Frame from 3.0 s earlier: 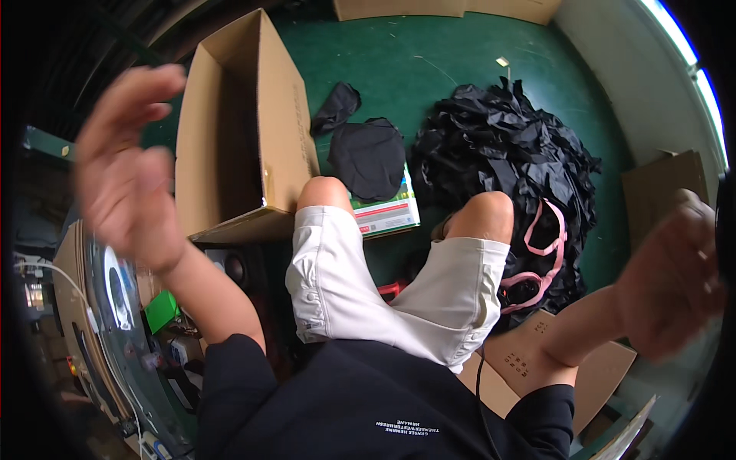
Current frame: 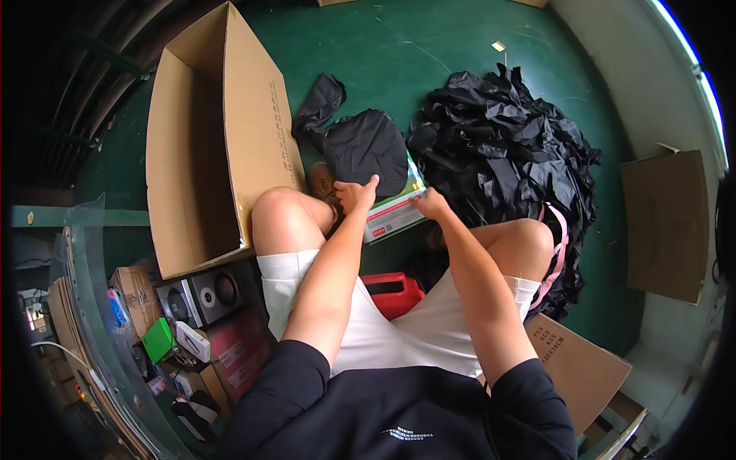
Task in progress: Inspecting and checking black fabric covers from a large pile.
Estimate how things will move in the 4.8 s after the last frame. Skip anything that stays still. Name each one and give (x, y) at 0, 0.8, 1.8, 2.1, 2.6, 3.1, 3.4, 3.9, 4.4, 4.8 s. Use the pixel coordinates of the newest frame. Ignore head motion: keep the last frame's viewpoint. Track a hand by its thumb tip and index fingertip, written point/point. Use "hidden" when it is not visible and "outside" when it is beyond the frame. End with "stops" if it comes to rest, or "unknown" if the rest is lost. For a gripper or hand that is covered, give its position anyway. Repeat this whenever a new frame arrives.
green and white metal can: (393, 207) (384, 233) stops
stack of black fabric covers: (366, 153) (404, 179) stops
black fabric cover: hidden (338, 131) (343, 92) (403, 154) (407, 155) (399, 124) (402, 106) (404, 106) (411, 113) (407, 112)
left hand: (375, 181)/(335, 182) (342, 142)/(333, 144) (345, 90)/(344, 90) (380, 142)/(386, 136) (390, 145)/(392, 145) (335, 72)/(354, 71) (327, 71)/(345, 69) (350, 69)/(354, 64) (343, 67)/(348, 63) (376, 87)/(375, 77)
right hand: (411, 198)/(431, 190) (423, 188)/(426, 178) (439, 150)/(439, 138) (425, 143)/(416, 113) (441, 140)/(436, 134) (475, 122)/(445, 106) (472, 110)/(460, 83) (463, 96)/(461, 80) (460, 99)/(468, 83) (450, 96)/(453, 85)

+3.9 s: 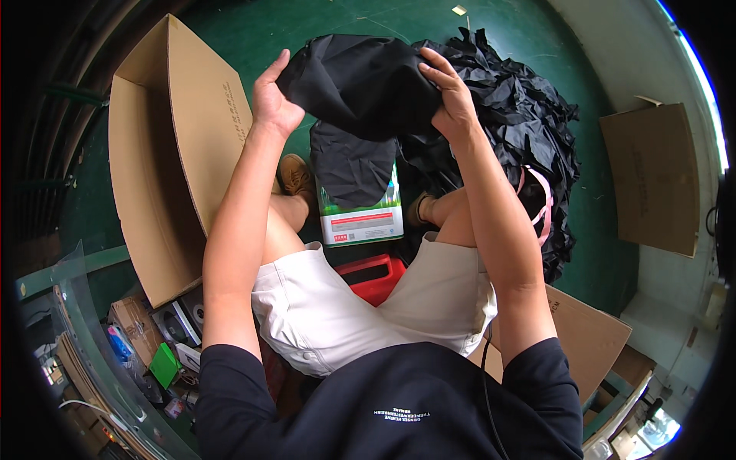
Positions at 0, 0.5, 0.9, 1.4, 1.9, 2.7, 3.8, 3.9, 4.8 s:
black fabric cover: (360, 86) (371, 92) (366, 91) (353, 61) (353, 148) (343, 146) (346, 154) (351, 153) (350, 176)
left hand: (296, 57)/(301, 50) (290, 56)/(295, 50) (328, 70)/(326, 59) (314, 48)/(314, 41) (330, 160)/(316, 162) (314, 133)/(294, 132) (325, 177)/(310, 175) (341, 156)/(326, 145) (285, 126)/(273, 129)
right hand: (424, 67)/(421, 50) (422, 69)/(429, 52) (410, 68)/(413, 55) (393, 58)/(395, 49) (377, 171)/(383, 167) (355, 132)/(360, 120) (374, 189)/(371, 185) (375, 189)/(372, 185) (364, 142)/(374, 120)

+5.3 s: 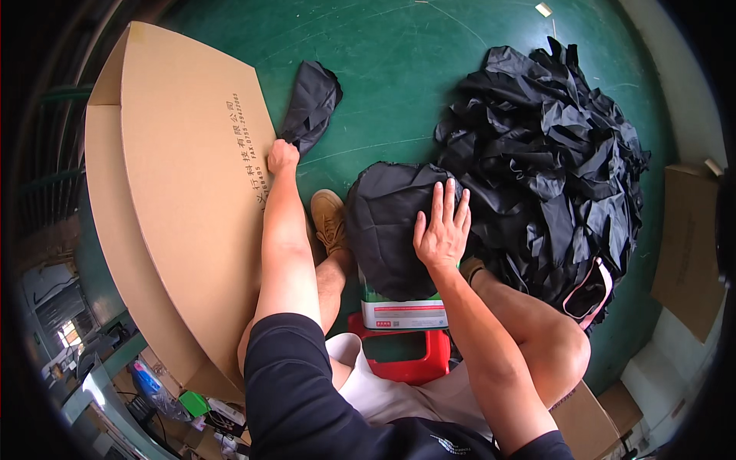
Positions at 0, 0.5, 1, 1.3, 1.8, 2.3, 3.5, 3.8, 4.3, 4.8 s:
black fabric cover: (311, 106) (334, 110) (419, 310) (414, 287) (436, 269) (483, 335) (406, 196) (400, 196) (395, 200) (395, 207)
left hand: (287, 144)/(280, 143) (291, 81)/(284, 81) (400, 244)/(395, 272) (392, 225)/(382, 252) (351, 215)/(339, 239) (466, 338)/(465, 317) (357, 140)/(373, 141) (346, 149)/(349, 153) (354, 151)/(352, 156) (339, 182)/(332, 186)
right hand: (422, 214)/(440, 184) (418, 205)/(440, 174) (413, 336)/(440, 316) (436, 305)/(454, 285) (493, 290)/(474, 278) (565, 298)/(534, 292) (452, 170)/(440, 158) (448, 160)/(451, 162) (458, 176)/(465, 183) (458, 187)/(461, 188)

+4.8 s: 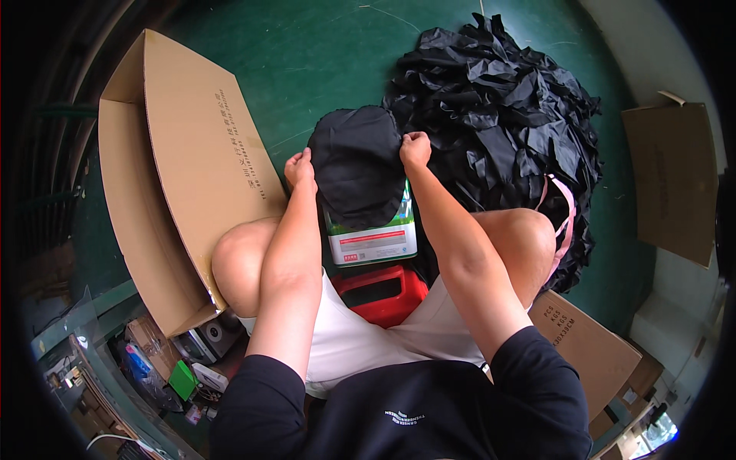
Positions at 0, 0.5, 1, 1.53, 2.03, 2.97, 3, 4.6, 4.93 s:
stack of black fabric covers: (365, 215) (365, 197) (365, 181) (366, 164) (372, 101) (478, 294) (477, 293) (472, 301) (472, 301)
black fabric cover: hidden hidden hidden hidden hidden hidden hidden (551, 341) (504, 245)
left hand: (309, 147)/(304, 153) (313, 167)/(310, 173) (322, 165)/(314, 173) (324, 165)/(319, 172) (316, 67)/(314, 70) (435, 287)/(433, 256) (430, 287)/(426, 258) (484, 340)/(483, 303) (422, 181)/(437, 164)
right hand: (407, 136)/(411, 138) (405, 141)/(411, 139) (411, 159)/(416, 157) (393, 159)/(411, 160) (406, 81)/(420, 86) (501, 309)/(517, 312) (499, 307)/(514, 310) (562, 362)/(609, 300) (563, 289)/(570, 265)

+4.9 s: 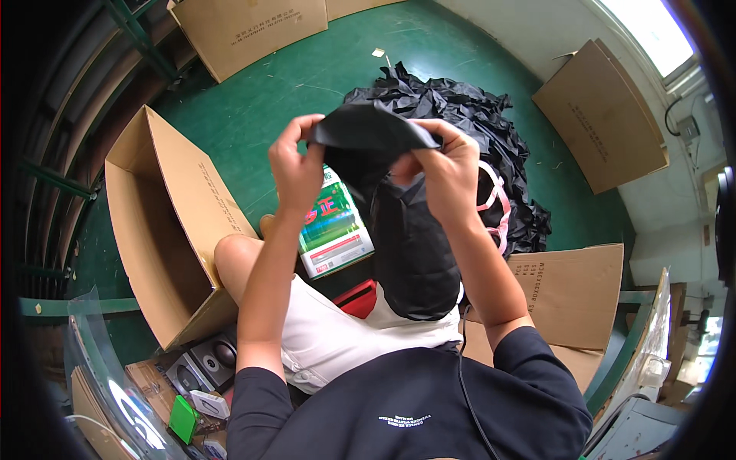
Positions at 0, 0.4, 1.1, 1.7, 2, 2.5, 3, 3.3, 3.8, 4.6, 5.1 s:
black fabric cover: (368, 141) (344, 148) (310, 145) (301, 185) (277, 200) (308, 195) (367, 194) (386, 180) (426, 211) (418, 219) (416, 230)
left hand: (321, 134)/(325, 122) (322, 114)/(325, 115) (289, 109)/(309, 114) (286, 107)/(303, 120) (287, 129)/(288, 137) (288, 136)/(299, 122) (344, 153)/(354, 154) (305, 140)/(324, 157) (330, 183)/(359, 187) (367, 172)/(379, 173) (367, 192)/(376, 198)
right hand: (408, 140)/(403, 127) (418, 118)/(428, 123) (372, 169)/(356, 151) (351, 166)/(356, 135) (394, 124)/(387, 132) (357, 158)/(348, 154) (431, 127)/(416, 120) (458, 159)/(448, 166) (518, 233)/(503, 200) (457, 184)/(451, 178) (459, 219)/(455, 216)

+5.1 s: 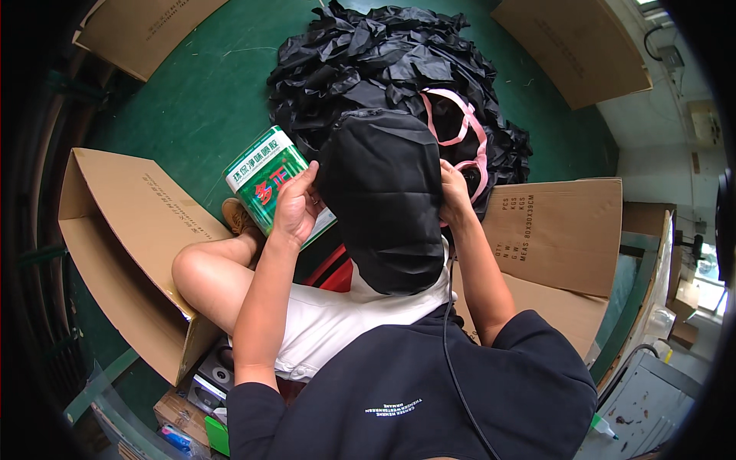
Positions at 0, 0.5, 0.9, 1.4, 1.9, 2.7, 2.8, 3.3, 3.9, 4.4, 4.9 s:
black fabric cover: hidden hidden hidden hidden (456, 144) (330, 201) (306, 182) (351, 247) (318, 207) (302, 235) (391, 315)
left hand: (315, 161)/(327, 165) (326, 196)/(331, 201) (308, 206)/(314, 207) (288, 211)/(294, 211) (294, 207)/(298, 208) (270, 195)/(306, 148) (269, 221)/(274, 159) (287, 274)/(291, 188) (231, 219)/(246, 210) (203, 246)/(223, 230) (277, 310)/(308, 294)
right hand: (432, 162)/(427, 159) (422, 177)/(420, 168) (419, 172)/(418, 175) (415, 155)/(425, 140) (487, 113)/(487, 105) (383, 288)/(350, 267) (390, 331)/(368, 305) (371, 222)/(333, 158) (396, 186)/(379, 145) (383, 176)/(379, 165) (490, 275)/(478, 260)

